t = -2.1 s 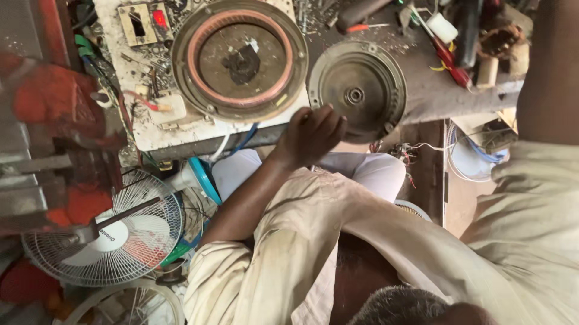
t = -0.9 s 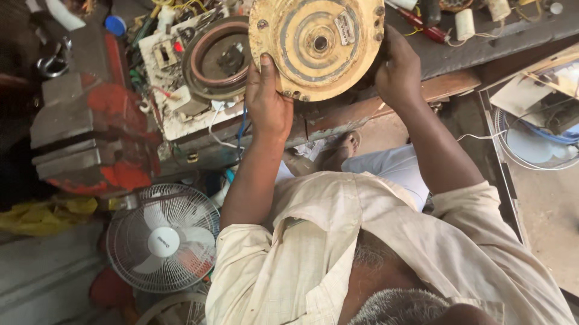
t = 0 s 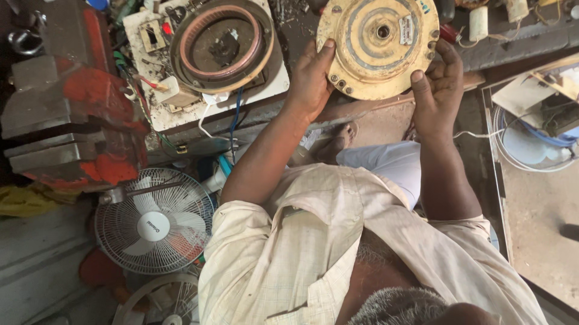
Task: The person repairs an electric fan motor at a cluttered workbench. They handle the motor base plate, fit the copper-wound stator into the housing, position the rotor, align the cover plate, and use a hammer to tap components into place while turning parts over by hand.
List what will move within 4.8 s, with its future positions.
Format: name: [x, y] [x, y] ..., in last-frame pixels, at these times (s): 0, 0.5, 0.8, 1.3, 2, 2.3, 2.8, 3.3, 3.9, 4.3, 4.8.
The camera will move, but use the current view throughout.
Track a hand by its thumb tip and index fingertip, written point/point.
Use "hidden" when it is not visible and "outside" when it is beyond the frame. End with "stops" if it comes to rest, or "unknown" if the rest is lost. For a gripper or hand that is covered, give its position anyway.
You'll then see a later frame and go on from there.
cream round metal motor housing: [378, 40] [386, 64] [388, 66] [390, 72] [382, 83] [391, 97] [387, 112] [398, 115] [401, 107] [394, 99] [394, 104]
left hand: [327, 42]/[339, 35] [339, 64]/[345, 48] [343, 67]/[348, 51] [345, 67]/[350, 57] [346, 82]/[336, 59] [371, 92]/[368, 76] unknown
right hand: [415, 71]/[438, 42] [415, 93]/[443, 65] [419, 95]/[445, 71] [424, 100]/[443, 78] [415, 104]/[429, 84] [426, 101]/[436, 87] [425, 97]/[427, 95] [424, 119]/[439, 112] [423, 110]/[433, 85] [421, 106]/[430, 85] [423, 119]/[427, 112]

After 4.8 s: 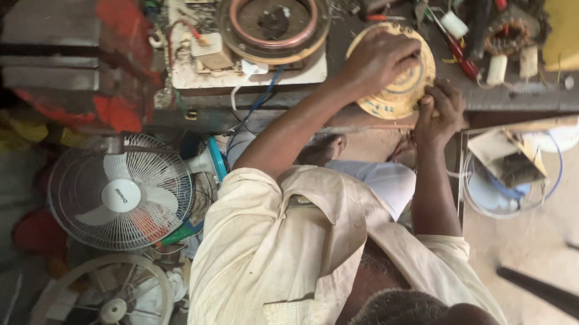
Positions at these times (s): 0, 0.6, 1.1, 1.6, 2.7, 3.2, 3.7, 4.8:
cream round metal motor housing: [394, 74] [384, 85] [387, 80] [395, 88] [397, 100] [395, 95] [390, 90] [411, 59]
left hand: [417, 65]/[417, 48] [391, 71]/[391, 57] [397, 62]/[399, 42] [402, 67]/[396, 66] [406, 85]/[399, 83] unknown
right hand: [420, 97]/[424, 92] [398, 116]/[411, 110] [383, 104]/[410, 83] [416, 121]/[422, 114] [404, 124]/[419, 107] [407, 122]/[421, 102] [408, 118]/[423, 98] [433, 77]/[441, 65]

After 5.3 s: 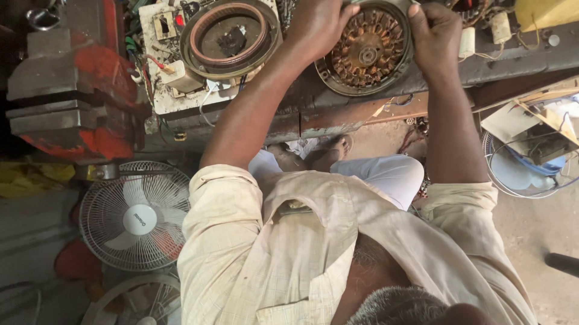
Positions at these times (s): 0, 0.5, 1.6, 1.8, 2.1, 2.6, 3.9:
cream round metal motor housing: [364, 51] [372, 42] [382, 53] [383, 56] [375, 71] [377, 67] [385, 93]
copper-wound stator with shaft: [367, 49] [377, 40] [385, 49] [385, 54] [376, 63] [380, 64] [385, 87]
copper-coloured rotor ring: [228, 34] [228, 34] hidden hidden [388, 71] [382, 65] [386, 89]
left hand: [361, 8]/outside [335, 23]/[328, 12] unknown
right hand: outside/[412, 17] outside/[417, 17] [429, 8]/[429, 24] [445, 40]/[464, 21] [422, 97]/[423, 67] [400, 82]/[419, 53] [413, 94]/[424, 75]

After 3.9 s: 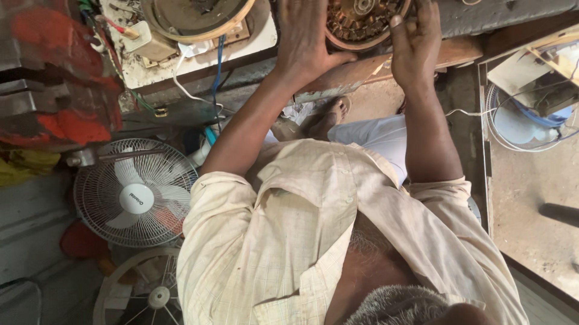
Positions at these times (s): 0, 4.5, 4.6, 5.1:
right hand: [396, 16]/outside [371, 53]/outside [370, 50]/outside [374, 43]/outside

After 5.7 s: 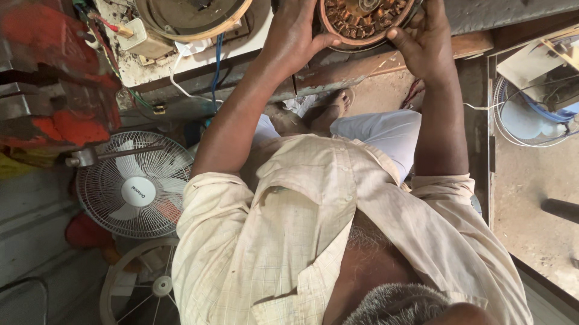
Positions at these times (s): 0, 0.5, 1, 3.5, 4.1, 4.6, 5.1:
cream round metal motor housing: [369, 14] [372, 17] [369, 18] [358, 52] [378, 53] [361, 65] [362, 36]
copper-wound stator with shaft: [365, 9] [368, 11] [367, 14] [359, 49] [380, 51] hidden hidden
copper-coloured rotor ring: [366, 8] [369, 10] [367, 12] [360, 52] [378, 53] [374, 43] [369, 32]
left hand: [337, 41]/outside [339, 43]/outside [339, 44]/outside [358, 24]/[345, 23] [381, 34]/[375, 21] unknown
right hand: [389, 32]/outside [390, 32]/outside [407, 11]/outside [357, 84]/[385, 58] [373, 74]/[384, 43] [352, 76]/[368, 46] [350, 63]/[376, 31]

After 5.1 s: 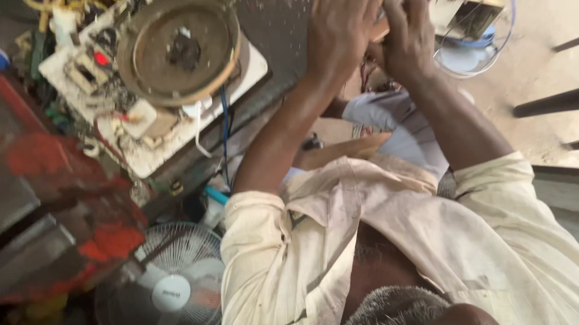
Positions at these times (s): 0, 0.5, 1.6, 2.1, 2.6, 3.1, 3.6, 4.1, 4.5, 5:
cream round metal motor housing: [384, 3] outside outside outside outside outside outside outside outside [344, 10]
copper-wound stator with shaft: hidden hidden [392, 17] [410, 7] [410, 6] [410, 4] [410, 2] [398, 5] [390, 0] [346, 13]
copper-coloured rotor ring: outside outside outside outside outside outside outside outside outside [353, 7]
left hand: [381, 9]/outside [381, 5]/outside [393, 7]/outside [396, 6]/outside [397, 8]/outside [397, 9]/outside [395, 6]/outside [399, 6]/outside [389, 0]/outside outside
right hand: [365, 42]/outside [364, 23]/outside [367, 51]/[388, 13] [366, 63]/[409, 13] [366, 46]/[385, 19] [371, 46]/[394, 10] [365, 65]/[413, 9] [371, 52]/[396, 17] [366, 54]/[382, 15] [340, 61]/[362, 17]

